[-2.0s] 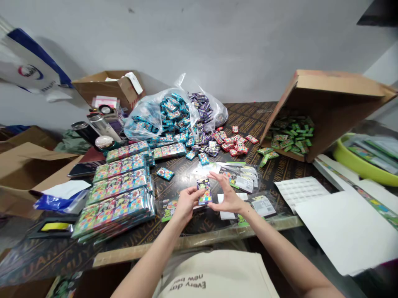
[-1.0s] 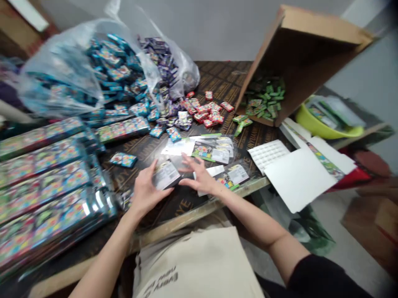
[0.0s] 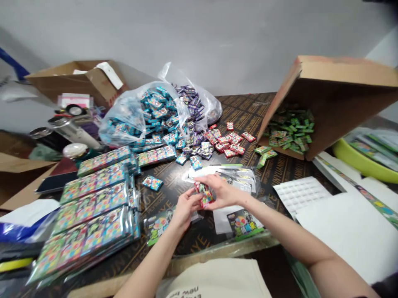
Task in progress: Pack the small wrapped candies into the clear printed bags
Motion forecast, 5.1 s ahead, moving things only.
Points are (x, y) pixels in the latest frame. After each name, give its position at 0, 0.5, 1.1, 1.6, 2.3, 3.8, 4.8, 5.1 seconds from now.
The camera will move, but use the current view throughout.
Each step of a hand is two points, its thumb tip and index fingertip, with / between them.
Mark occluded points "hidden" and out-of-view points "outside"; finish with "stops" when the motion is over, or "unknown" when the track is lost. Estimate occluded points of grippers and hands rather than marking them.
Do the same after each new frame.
clear printed bag: (168, 223) (176, 227) (187, 217) (173, 224) (153, 252) (189, 241) (194, 238) (194, 238)
red wrapped candy: (205, 193) (207, 206) hidden hidden hidden hidden hidden hidden
green wrapped candy: (263, 160) (263, 160) (263, 160) (262, 154) (197, 211) hidden hidden hidden
left hand: (201, 194)/(201, 188) (187, 235)/(184, 199) (198, 220)/(187, 192) (184, 232)/(201, 210) (202, 219)/(202, 217) (180, 207)/(180, 205) (188, 215)/(188, 216) (188, 213)/(199, 208)
right hand: (209, 203)/(197, 178) (205, 223)/(202, 193) (200, 199)/(206, 186) (260, 157)/(268, 151) (200, 244)/(203, 200) (194, 204)/(195, 193) (224, 193)/(221, 191) (237, 201)/(235, 201)

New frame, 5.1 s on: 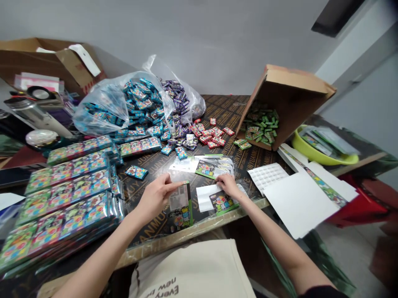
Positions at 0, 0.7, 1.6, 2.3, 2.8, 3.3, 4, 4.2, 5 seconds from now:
clear printed bag: (180, 206) (180, 206) (180, 207) (177, 208) (157, 193) (167, 200) (174, 210) stops
left hand: (174, 188)/(185, 184) (175, 186)/(178, 187) (175, 188)/(176, 189) (176, 189)/(174, 191) (162, 214)/(181, 192) (178, 185)/(179, 173) (168, 188)/(169, 182) (167, 188)/(167, 188) (168, 192)/(169, 194)
right hand: (218, 184)/(216, 183) (219, 185)/(216, 184) (209, 170)/(210, 172) (173, 188)/(170, 172) (224, 183)/(224, 183) (224, 183)/(222, 185) (176, 181)/(184, 171) (178, 183)/(184, 172) (185, 187)/(188, 177)

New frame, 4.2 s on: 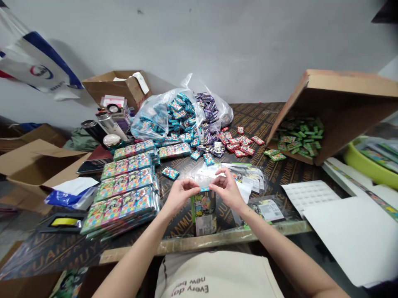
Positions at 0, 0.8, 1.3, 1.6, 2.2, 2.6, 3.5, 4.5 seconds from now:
clear printed bag: (205, 211) (206, 213) (206, 211) (206, 212) (206, 204) (174, 151) stops
white label sheet: (243, 192) (243, 192) (243, 192) (243, 192) (243, 192) (234, 189) (237, 190) (262, 224)
left hand: (201, 189)/(201, 189) (202, 193)/(203, 195) (202, 197)/(204, 197) (201, 198)/(201, 199) (205, 192)/(205, 187) (187, 150)/(189, 143) (220, 176)/(220, 178) (248, 239)/(240, 214)
right hand: (211, 186)/(217, 176) (217, 190)/(220, 181) (208, 183)/(212, 182) (203, 195)/(207, 192) (218, 174)/(215, 165) (242, 183)/(240, 179) (250, 191)/(242, 188) (279, 236)/(278, 210)

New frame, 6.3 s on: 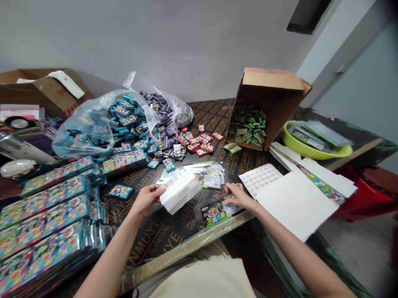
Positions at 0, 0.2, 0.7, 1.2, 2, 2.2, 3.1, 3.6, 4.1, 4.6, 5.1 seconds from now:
white label sheet: (180, 192) (189, 199) (202, 203) (184, 210) stops
clear printed bag: (222, 210) (239, 185) (221, 207) stops
clear printed bag: hidden hidden hidden (199, 177) (158, 175) (146, 204) (141, 225) (147, 215) (155, 216) (159, 226) (160, 229)
left hand: (166, 190)/(164, 192) (183, 199)/(178, 200) (199, 198)/(198, 196) (171, 189)/(170, 180) (139, 187)/(150, 177) (130, 191)/(158, 184) (148, 208)/(155, 204) (143, 200)/(151, 204) (154, 207)/(157, 198) (154, 202)/(158, 198) (158, 207)/(158, 204)
right hand: (226, 205)/(229, 195) (247, 178)/(248, 175) (221, 194)/(224, 192) (198, 187)/(196, 170) (169, 163)/(172, 164) (152, 186)/(159, 180) (159, 195)/(163, 173) (152, 222)/(150, 212) (164, 191)/(160, 189) (169, 195)/(167, 191) (169, 200)/(166, 199)

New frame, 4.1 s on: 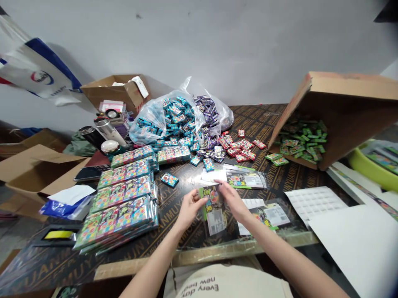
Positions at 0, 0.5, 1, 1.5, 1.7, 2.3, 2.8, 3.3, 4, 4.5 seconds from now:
clear printed bag: (213, 209) (217, 219) (221, 222) (224, 221) (212, 218) (194, 229) (194, 198) (200, 193) (195, 201) (201, 196)
blue wrapped candy: (169, 180) (169, 180) (169, 180) (169, 180) (169, 180) (169, 182) (221, 186) (221, 185) hidden hidden
purple wrapped candy: hidden hidden hidden hidden hidden hidden hidden hidden (216, 154) (216, 174)
left hand: (210, 200)/(210, 192) (210, 196)/(212, 193) (216, 201)/(215, 198) (219, 208)/(219, 208) (200, 198)/(200, 197) (214, 241)/(211, 207) (205, 206)/(197, 178) (209, 201)/(202, 172) (205, 193)/(203, 179) (205, 178)/(207, 179)
right hand: (219, 187)/(212, 185) (223, 193)/(221, 188) (226, 198)/(222, 195) (232, 213)/(227, 196) (228, 219)/(223, 201) (177, 186)/(161, 178) (222, 198)/(219, 176) (221, 199)/(220, 176) (217, 159)/(218, 150) (219, 165)/(213, 163)

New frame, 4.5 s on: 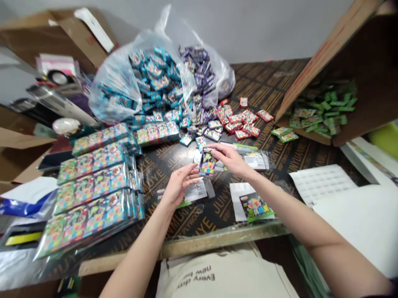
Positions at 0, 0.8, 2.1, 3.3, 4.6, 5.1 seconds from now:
clear printed bag: (188, 192) (182, 198) (189, 195) (172, 207) stops
purple wrapped candy: (208, 163) (221, 192) (216, 195) hidden hidden hidden
red wrapped candy: hidden hidden hidden (218, 184) hidden (225, 198)
left hand: (193, 171)/(197, 169) (206, 194)/(204, 186) (198, 206)/(198, 174) (217, 178)/(219, 184) (224, 239)/(238, 224) unknown
right hand: (212, 151)/(204, 148) (220, 203)/(211, 175) (218, 207)/(204, 177) (221, 190)/(224, 165) (209, 206)/(211, 186) (219, 199)/(223, 180)

